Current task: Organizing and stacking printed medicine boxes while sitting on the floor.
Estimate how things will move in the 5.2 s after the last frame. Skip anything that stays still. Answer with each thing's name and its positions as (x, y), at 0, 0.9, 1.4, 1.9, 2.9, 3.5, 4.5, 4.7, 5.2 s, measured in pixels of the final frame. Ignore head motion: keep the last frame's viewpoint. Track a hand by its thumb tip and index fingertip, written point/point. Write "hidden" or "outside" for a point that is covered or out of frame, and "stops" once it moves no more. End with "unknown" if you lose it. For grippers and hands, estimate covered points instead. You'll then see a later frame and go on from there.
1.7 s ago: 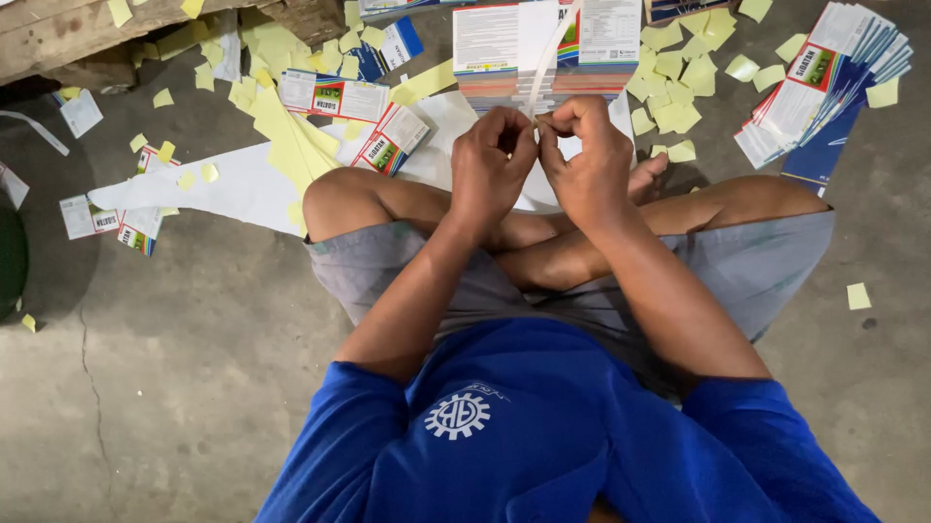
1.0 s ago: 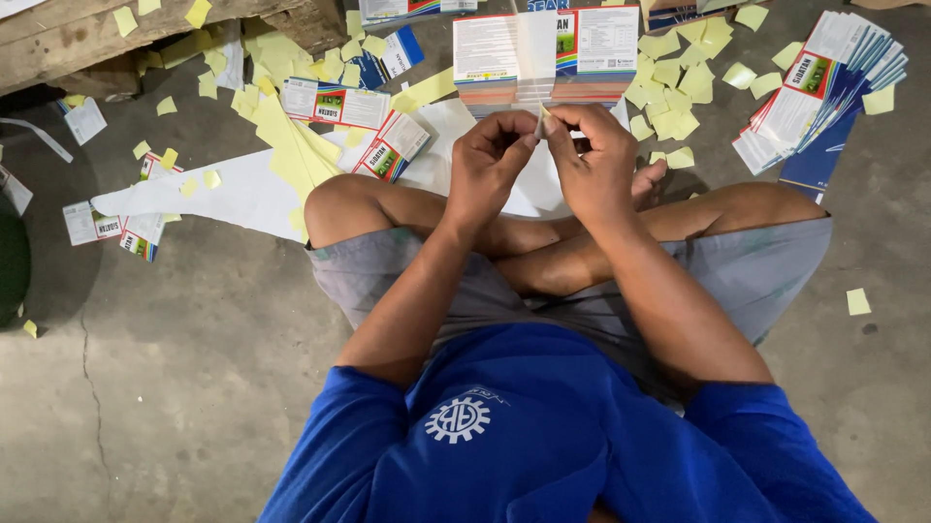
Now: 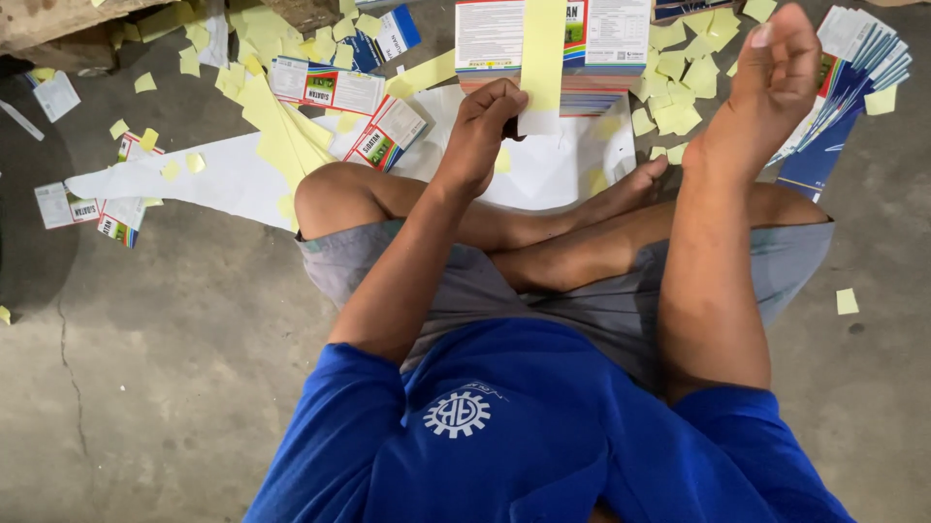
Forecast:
yellow and white paper band: (543, 52) (539, 76) stops
stack of printed Sidatan labels: hidden outside outside outside (509, 3) (536, 20) (551, 12) (548, 10) outside
left hand: (521, 96)/(516, 119) outside outside (421, 9)/outside (516, 11)/outside (477, 60)/outside (466, 43)/outside (455, 46)/outside (439, 28)/(432, 1)
right hand: (760, 35)/(769, 25) (744, 32)/(774, 14) (721, 10)/outside (717, 16)/outside (587, 46)/outside (604, 46)/outside (652, 20)/outside (654, 15)/outside (661, 1)/outside

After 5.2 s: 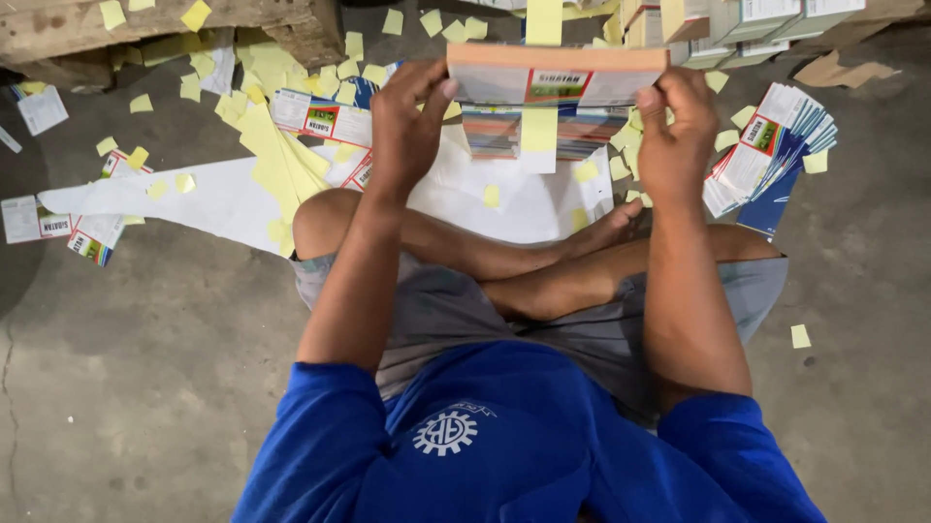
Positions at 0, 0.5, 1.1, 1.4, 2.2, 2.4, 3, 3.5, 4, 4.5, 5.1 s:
yellow and white paper band: (541, 122) (541, 122) (541, 122) (541, 122) (541, 122) (541, 122) (546, 16) (533, 81) (540, 78) (528, 79) (526, 148)
left hand: (451, 83)/(447, 59) (462, 76)/(457, 90) (464, 79)/(459, 93) (466, 79)/(452, 97) (519, 119)/(524, 78) (522, 122)/(527, 84) (522, 128)/(526, 90) (526, 123)/(519, 96) (523, 121)/(512, 98) (518, 117)/(522, 95) (518, 120)/(506, 48)
right hand: (641, 88)/(646, 75) (642, 85)/(637, 83) (638, 83)/(633, 85) (636, 84)/(632, 84) (630, 85)/(632, 79) (633, 88)/(641, 78) outside (556, 107)/(549, 98) (567, 118)/(553, 107) (562, 140)/(548, 105) (542, 123)/(537, 130)

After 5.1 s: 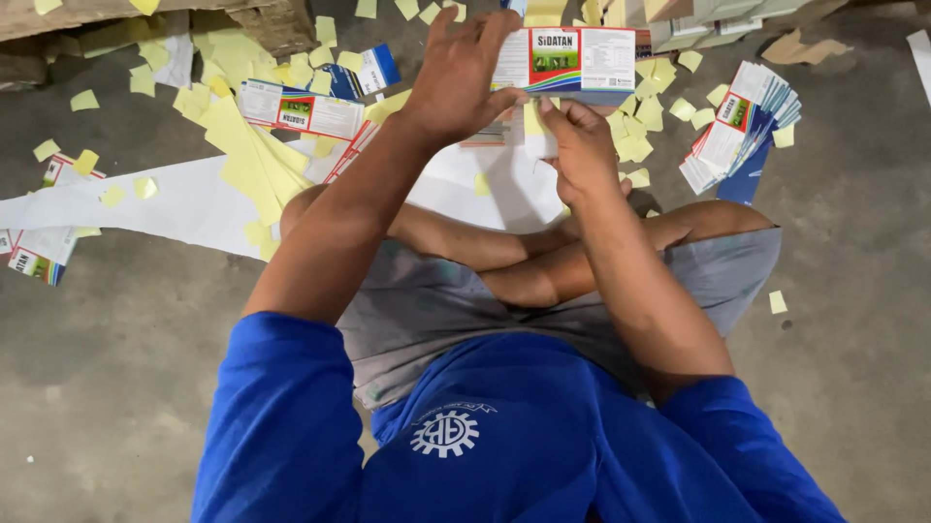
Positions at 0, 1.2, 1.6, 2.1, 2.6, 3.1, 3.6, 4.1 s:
yellow and white paper band: (540, 123) outside (544, 3) outside (546, 45) (549, 50) (546, 56) (548, 70)
left hand: (521, 100)/(515, 23) (520, 103)/(527, 67) (521, 104)/(524, 68) (521, 104)/(525, 67) (523, 104)/(518, 70) (519, 101)/(524, 69) stops
right hand: (543, 104)/(537, 111) outside outside outside (556, 74)/(549, 69) (570, 95)/(553, 80) (558, 131)/(566, 124) (554, 41)/(573, 36)

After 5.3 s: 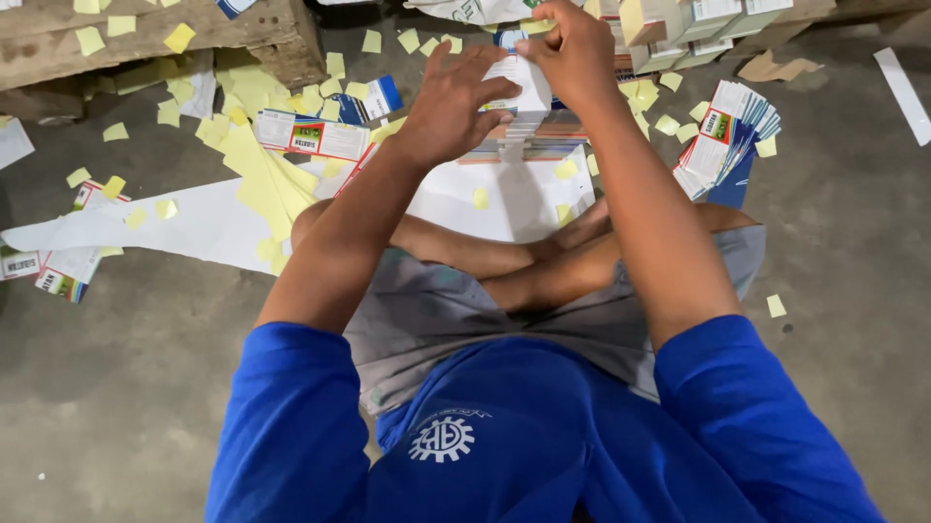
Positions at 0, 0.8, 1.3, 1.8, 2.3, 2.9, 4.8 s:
yellow and white paper band: (529, 83) (502, 98) (468, 129) (503, 123) (503, 121) (516, 104) hidden
stack of printed Sidatan labels: (532, 83) (503, 95) (472, 126) (509, 123) (504, 121) (518, 105) hidden
stack of banded label bundles: (532, 122) (500, 139) (468, 158) (507, 76) (508, 77) (511, 72) hidden
left hand: (502, 121)/(515, 93) (453, 95)/(458, 107) (414, 109)/(412, 117) (449, 136)/(433, 64) (470, 140)/(417, 54) (472, 122)/(421, 48) unknown
right hand: (514, 49)/(535, 13) (574, 118)/(564, 136) (559, 149)/(552, 151) (576, 143)/(579, 62) (536, 143)/(579, 58) (546, 129)/(576, 72) (472, 228)/(470, 214)

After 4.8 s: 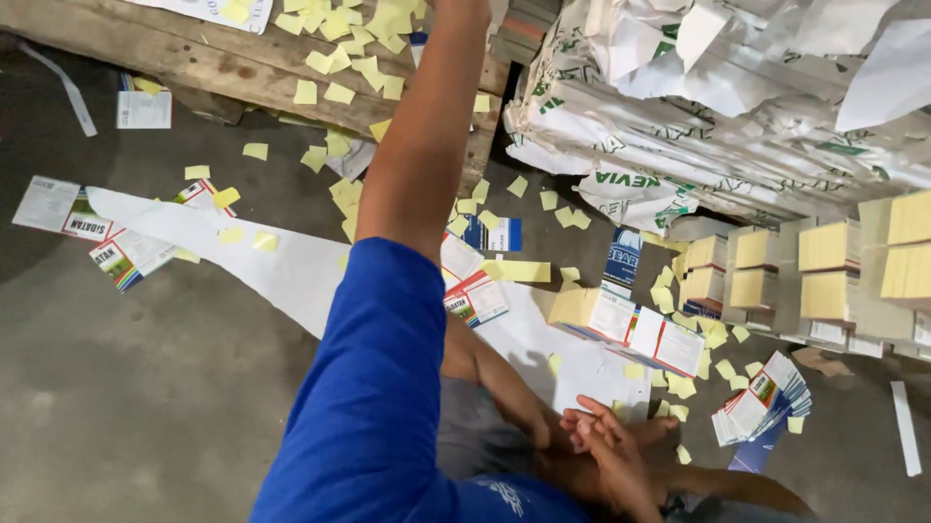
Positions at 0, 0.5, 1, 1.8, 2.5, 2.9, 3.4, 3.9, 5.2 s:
stack of banded label bundles: (644, 333) (644, 333) (644, 333) (642, 348) (602, 347) (557, 281) (405, 60) (461, 26) (463, 42)
right hand: (585, 425)/(580, 401) (573, 427)/(568, 405) (616, 439)/(610, 423) (709, 390)/(692, 379) (654, 401)/(635, 386) (628, 362)/(615, 331) (607, 390)/(613, 355) (591, 391)/(586, 361) (684, 408)/(687, 385)

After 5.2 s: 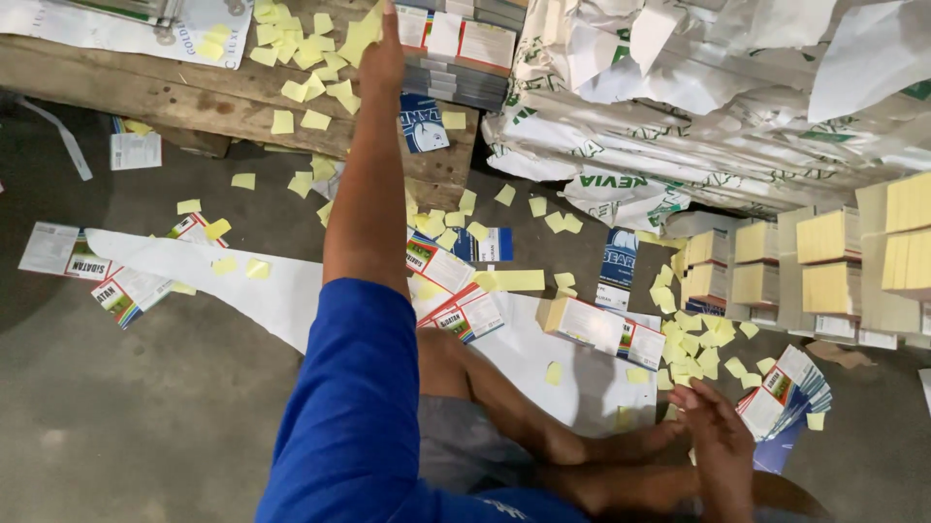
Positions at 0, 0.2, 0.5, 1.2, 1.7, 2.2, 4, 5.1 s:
stack of banded label bundles: (448, 41) (455, 59) hidden hidden hidden hidden hidden hidden
stack of banded label bundles: (608, 331) (608, 331) (608, 331) (589, 329) (591, 342) (559, 357) hidden hidden
left hand: (386, 12)/(379, 48) (400, 29)/(396, 57) (399, 105)/(366, 91) (565, 317)/(538, 322) (578, 337)/(576, 330) (513, 336)/(495, 326) (438, 110)/(417, 106) (430, 294)/(406, 259)
right hand: (687, 406)/(690, 381) (719, 422)/(715, 405) (737, 401)/(743, 389) (629, 347)/(629, 348) (628, 351)/(614, 346) (613, 391)/(592, 363) (524, 379)/(519, 363) (526, 370)/(523, 355)

